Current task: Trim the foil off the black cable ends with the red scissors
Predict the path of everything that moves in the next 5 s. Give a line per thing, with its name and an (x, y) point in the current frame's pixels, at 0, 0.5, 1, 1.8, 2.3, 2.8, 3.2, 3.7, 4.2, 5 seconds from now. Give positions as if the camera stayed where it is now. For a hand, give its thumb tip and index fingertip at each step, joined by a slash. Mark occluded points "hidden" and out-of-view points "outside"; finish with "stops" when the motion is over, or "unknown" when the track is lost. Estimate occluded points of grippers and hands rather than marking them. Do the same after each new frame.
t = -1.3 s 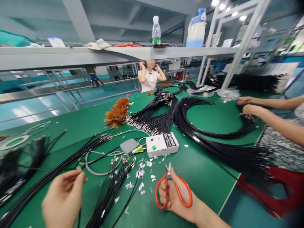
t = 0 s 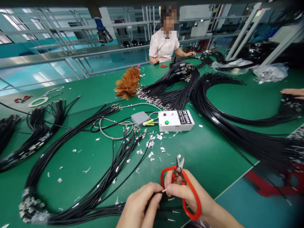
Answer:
red-handled scissors: (180, 182) (178, 172) (180, 180) (179, 178) (175, 191) (172, 196) (174, 196) (176, 188) (176, 178) (174, 196)
black cable with foil end: (160, 193) (157, 186) (155, 185) (156, 185) (150, 183) (150, 186) (151, 186) (149, 187) (152, 188) (149, 184)
left hand: (162, 194)/(166, 200) (160, 189)/(161, 193) (157, 189)/(157, 194) (158, 184)/(158, 191) (153, 180)/(154, 188) (153, 184)/(154, 194) (155, 184)/(156, 195) (152, 183)/(153, 194) (157, 188)/(155, 190) (151, 182)/(150, 187)
right hand: (166, 189)/(167, 192) (166, 176)/(166, 176) (165, 187)/(168, 181) (160, 183)/(169, 181) (163, 201)/(177, 194) (158, 210)/(175, 201) (158, 209)/(177, 204) (158, 199)/(168, 194) (158, 183)/(167, 181) (160, 209)/(177, 196)

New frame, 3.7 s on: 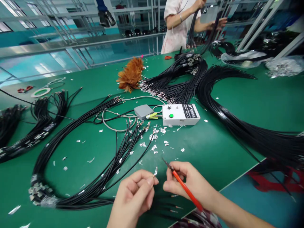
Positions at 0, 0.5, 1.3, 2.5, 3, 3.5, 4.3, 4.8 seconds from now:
red-handled scissors: (180, 181) (181, 171) (177, 188) (180, 178) (177, 172) (172, 155) (178, 169) (177, 170)
black cable with foil end: (153, 178) (156, 179) (152, 175) (154, 176) (154, 181) (155, 177) (156, 172) (155, 173)
left hand: (156, 175)/(156, 185) (161, 180)/(158, 181) (155, 174)/(153, 178) (156, 177)/(156, 187) (158, 181)/(159, 194) unknown
right hand: (162, 190)/(172, 185) (162, 174)/(171, 173) (163, 199)/(180, 188) (161, 182)/(171, 180) (160, 180)/(168, 174) (161, 156)/(165, 155) (159, 167)/(167, 170) (157, 170)/(166, 172)

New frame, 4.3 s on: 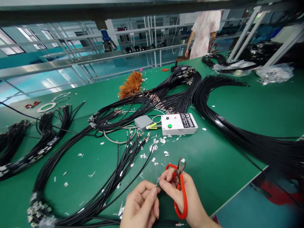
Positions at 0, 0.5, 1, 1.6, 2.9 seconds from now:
red-handled scissors: (179, 182) (178, 183) (175, 192) (162, 189) (188, 167)
black cable with foil end: (157, 186) (156, 186) (156, 188) (146, 186) (155, 184)
left hand: (158, 186)/(157, 196) (158, 186)/(156, 187) (157, 187)/(156, 179) (149, 185)/(150, 176) (154, 185)/(156, 184)
right hand: (160, 180)/(169, 183) (158, 183)/(168, 186) (160, 186)/(166, 190) (155, 190)/(166, 189) (189, 151)/(180, 166)

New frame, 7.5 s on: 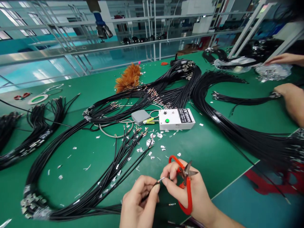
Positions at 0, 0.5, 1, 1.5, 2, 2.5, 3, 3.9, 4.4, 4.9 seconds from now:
red-handled scissors: (184, 180) (173, 191) (174, 191) (171, 191) (179, 177) (179, 174) (177, 164) (177, 185) (174, 187) (164, 187)
black cable with foil end: (156, 184) (151, 178) (153, 181) (149, 182) (152, 182) (154, 184) (153, 186) (153, 183) (151, 187) (141, 191)
left hand: (159, 186)/(158, 189) (152, 182)/(153, 181) (155, 183)/(156, 185) (149, 182)/(149, 186) (152, 185)/(153, 187) (153, 184)/(154, 192) (155, 185)/(156, 197) (155, 183)/(153, 178) (151, 177)/(153, 181) (141, 176)/(143, 185)
right hand: (164, 179)/(172, 180) (160, 199)/(176, 193) (160, 202)/(178, 194) (157, 197)/(179, 196) (155, 181)/(166, 181) (157, 182)/(168, 180) (164, 162)/(166, 159) (157, 182)/(165, 183) (156, 184)/(162, 187) (154, 193)/(167, 185)

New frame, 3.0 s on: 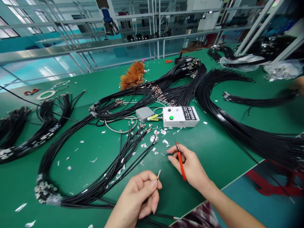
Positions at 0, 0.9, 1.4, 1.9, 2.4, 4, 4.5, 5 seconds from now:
red-handled scissors: (181, 160) (181, 178) (178, 181) (167, 181) (165, 179) (163, 172) (173, 157) (182, 144)
black cable with foil end: (157, 179) (157, 176) (155, 180) (146, 183) (148, 184) hidden hidden hidden
left hand: (160, 178)/(161, 189) (159, 176)/(157, 172) (156, 171)/(157, 175) (146, 169)/(148, 178) (148, 169)/(149, 179) unknown
right hand: (168, 158)/(169, 155) (161, 175)/(169, 177) (161, 177)/(166, 181) (158, 186)/(170, 180) (155, 181)/(170, 180) (158, 176)/(171, 172) unknown

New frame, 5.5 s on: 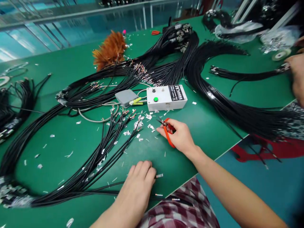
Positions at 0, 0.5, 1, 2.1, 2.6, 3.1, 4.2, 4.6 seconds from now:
red-handled scissors: (167, 131) (159, 155) (159, 156) (157, 152) (159, 156) (163, 156) (157, 154) (157, 154)
black cable with foil end: (156, 177) (139, 167) (132, 166) (137, 166) (135, 166) (135, 166) (134, 167) (132, 164)
left hand: (152, 177)/(155, 175) (142, 170)/(143, 172) (132, 170)/(134, 171) (135, 168)/(139, 172) (136, 169)/(138, 175) (133, 172)/(136, 174) (136, 167)/(135, 174) (134, 164)/(133, 177)
right hand: (158, 130)/(163, 129) (143, 167)/(145, 168) (140, 163)/(145, 160) (142, 160)/(145, 157) (138, 163)/(145, 159) (142, 164)/(147, 158) (136, 161)/(144, 156) (136, 161)/(143, 156)

